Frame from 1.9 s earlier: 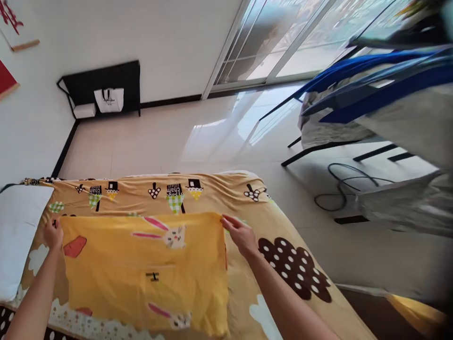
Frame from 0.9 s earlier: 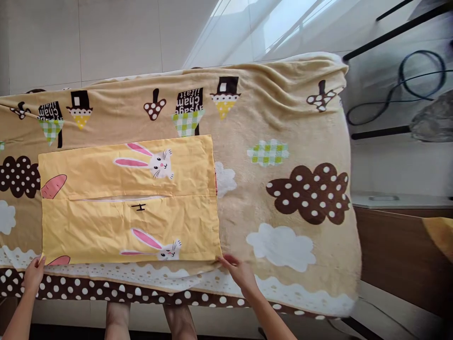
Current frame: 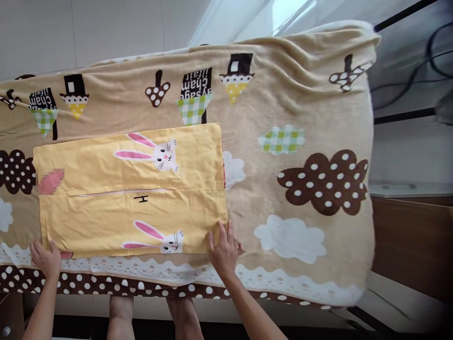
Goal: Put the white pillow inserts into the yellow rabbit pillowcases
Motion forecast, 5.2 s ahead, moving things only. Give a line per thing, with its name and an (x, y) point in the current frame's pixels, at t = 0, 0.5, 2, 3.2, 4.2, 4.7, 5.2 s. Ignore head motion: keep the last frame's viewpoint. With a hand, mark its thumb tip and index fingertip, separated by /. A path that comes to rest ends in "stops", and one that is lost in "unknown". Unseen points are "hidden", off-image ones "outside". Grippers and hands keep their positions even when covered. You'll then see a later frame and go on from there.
left hand: (55, 239)/(43, 234) (128, 200)/(128, 194) (78, 156)/(65, 144) (75, 210)/(65, 196) (132, 208)/(131, 207) (91, 208)/(90, 208) (94, 197)/(88, 181)
right hand: (210, 232)/(215, 221) (137, 201)/(132, 196) (185, 141)/(190, 128) (211, 193)/(216, 177) (125, 260)/(117, 253) (178, 232)/(175, 217) (115, 189)/(114, 175)

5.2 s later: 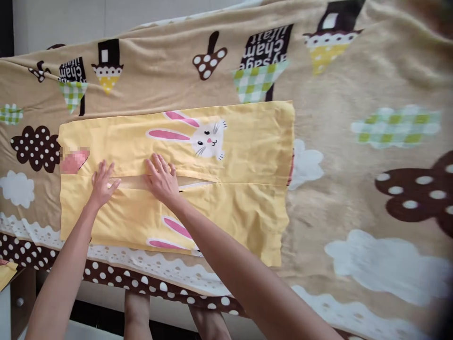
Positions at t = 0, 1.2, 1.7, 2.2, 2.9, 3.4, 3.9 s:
yellow rabbit pillowcase: (173, 179) (183, 193) stops
left hand: (117, 181)/(111, 163) outside unknown
right hand: (142, 175)/(142, 159) (90, 205)/(87, 193) unknown

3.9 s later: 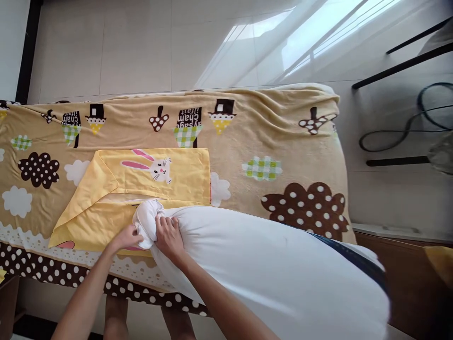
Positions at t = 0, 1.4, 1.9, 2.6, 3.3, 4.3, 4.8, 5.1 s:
yellow rabbit pillowcase: (138, 194) (126, 184) (125, 190) (112, 176) (103, 178) (111, 178) (104, 177) (106, 176)
white pillow insert: (265, 279) (234, 242) (230, 242) (186, 231) (184, 229) (185, 233) (193, 234) (193, 236)
right hand: (159, 229)/(155, 216) (152, 211)/(153, 210) (165, 222)/(160, 220) (110, 204)/(108, 203) (109, 200)/(108, 202) (100, 219)/(103, 196) (105, 196)/(105, 192) (106, 200)/(107, 192)

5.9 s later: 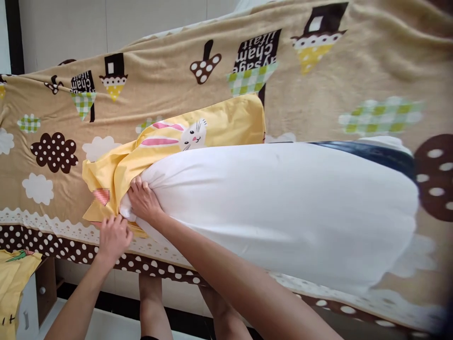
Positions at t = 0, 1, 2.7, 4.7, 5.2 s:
yellow rabbit pillowcase: (140, 161) (142, 153) (153, 155) (226, 149) (202, 156)
white pillow insert: (273, 210) (281, 211) (287, 212) hidden (275, 274)
left hand: (129, 228)/(129, 229) (119, 212)/(121, 214) (161, 176)/(162, 183) (379, 211)/(396, 214) (158, 221)/(151, 213)
right hand: (132, 195)/(129, 184) (144, 226)/(133, 209) (161, 183)/(155, 182) unknown

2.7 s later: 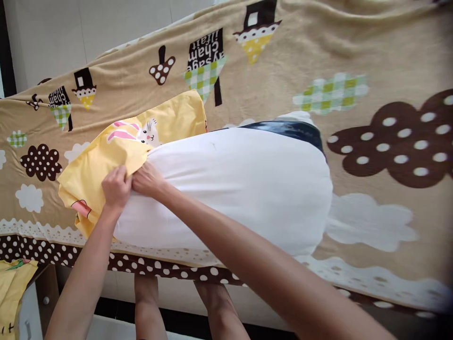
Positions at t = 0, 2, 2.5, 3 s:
yellow rabbit pillowcase: (117, 156) (172, 144) (167, 153) (176, 145)
white pillow insert: (230, 194) hidden (236, 255) (168, 252)
left hand: (125, 174)/(127, 180) (286, 182)/(298, 183) (132, 216)/(129, 210) (128, 213)/(130, 215)

